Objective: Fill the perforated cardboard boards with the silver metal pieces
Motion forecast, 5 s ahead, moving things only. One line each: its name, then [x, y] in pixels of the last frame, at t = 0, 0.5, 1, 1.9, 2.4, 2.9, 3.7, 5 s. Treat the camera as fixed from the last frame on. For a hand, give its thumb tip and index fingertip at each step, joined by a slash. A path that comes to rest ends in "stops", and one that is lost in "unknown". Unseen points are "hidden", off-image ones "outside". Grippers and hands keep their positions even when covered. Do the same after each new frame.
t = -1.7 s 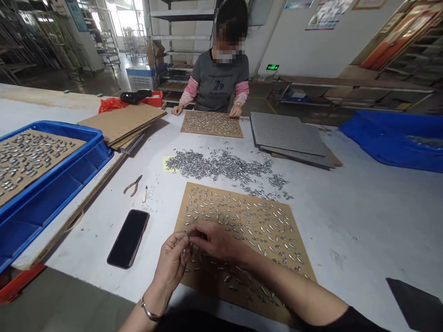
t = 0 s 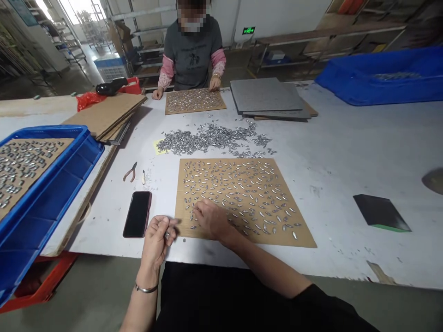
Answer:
small bunch of silver metal pieces: [167, 235] [197, 250] [177, 254] [211, 261] [201, 259] [214, 255] [201, 255] [191, 251]
left hand: [170, 217]/[167, 221] [203, 242]/[201, 243] [181, 242]/[178, 239] [216, 252]/[218, 250] [207, 244]/[207, 248] [207, 235]/[217, 237] [206, 240]/[206, 248] [194, 234]/[196, 240]
right hand: [198, 208]/[198, 213] [205, 246]/[201, 245] [190, 220]/[191, 225] [218, 238]/[216, 244] [211, 224]/[213, 227] [213, 250]/[209, 251] [206, 245]/[210, 249] [212, 207]/[215, 213]

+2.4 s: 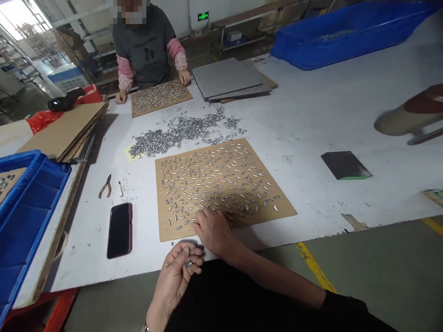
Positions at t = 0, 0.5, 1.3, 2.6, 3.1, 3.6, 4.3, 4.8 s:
small bunch of silver metal pieces: [188, 263] [201, 255] [188, 259] [178, 257] [180, 259] [185, 255] [183, 254] [191, 250]
left hand: [191, 246]/[194, 249] [190, 236]/[201, 234] [190, 242]/[193, 250] [178, 238]/[183, 243] [180, 240]/[183, 244] [185, 238]/[189, 243] [184, 237]/[187, 242] [185, 236]/[196, 232]
right hand: [197, 222]/[199, 224] [200, 249]/[198, 251] [193, 246]/[197, 249] [194, 204]/[199, 209] [192, 204]/[196, 208] [200, 209]/[201, 212] [199, 215]/[200, 219] [197, 257]/[197, 258]

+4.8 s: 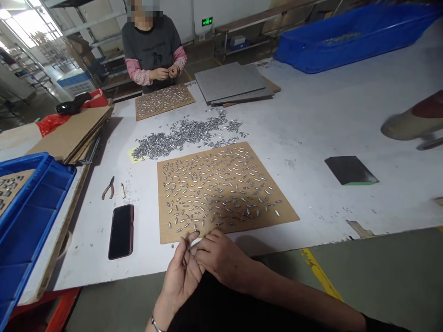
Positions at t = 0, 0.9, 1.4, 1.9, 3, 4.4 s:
small bunch of silver metal pieces: [192, 253] [210, 251] [221, 248] [220, 245] [207, 240] hidden
left hand: [186, 239]/[197, 236] [212, 247]/[207, 245] [225, 244]/[217, 246] [224, 241]/[217, 245] [216, 235]/[215, 237] [158, 187]/[156, 189]
right hand: [198, 260]/[198, 262] [214, 245]/[211, 248] [226, 246]/[225, 250] [241, 216]/[241, 222] [227, 187]/[228, 193] [262, 168]/[265, 173]

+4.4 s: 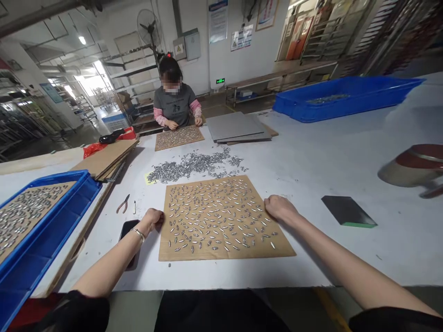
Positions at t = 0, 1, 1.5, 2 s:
cardboard board covered with silver pieces: [216, 215] [213, 218] [189, 202] [104, 206]
left hand: [165, 207]/[163, 209] [160, 215]/[159, 217] [124, 230]/[121, 232] [5, 261]/[2, 260]

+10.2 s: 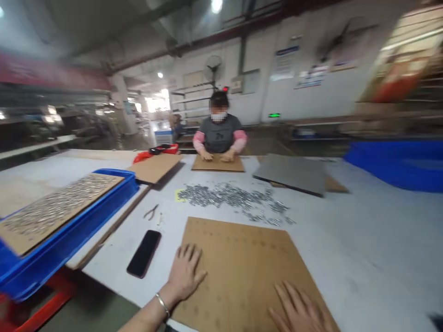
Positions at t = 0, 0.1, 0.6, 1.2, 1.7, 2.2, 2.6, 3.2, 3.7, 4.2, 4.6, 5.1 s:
blank brown cardboard board: [246, 277] [243, 281] [232, 262] [232, 231] stops
large handful of silver metal pieces: hidden hidden hidden hidden hidden hidden hidden [207, 190] [204, 192] [216, 188] [228, 230] [228, 249]
left hand: [206, 273]/[202, 252] [203, 268]/[202, 249] [226, 248]/[226, 231] [232, 259]/[230, 240] [234, 265]/[231, 242] [233, 265]/[232, 243] [237, 268]/[234, 243] [224, 248]/[228, 239] [226, 249]/[229, 238] [231, 255]/[232, 238] [210, 222]/[212, 223] [225, 258]/[231, 251]
right hand: [271, 307]/[268, 282] [276, 311]/[274, 285] [273, 280]/[281, 264] [266, 195]/[280, 197] [230, 187]/[238, 182] [189, 192]/[191, 185] [198, 195]/[199, 191] [196, 192]/[201, 189] [198, 192]/[201, 188] [212, 190]/[212, 187] [223, 233]/[222, 229] [235, 263]/[228, 247]

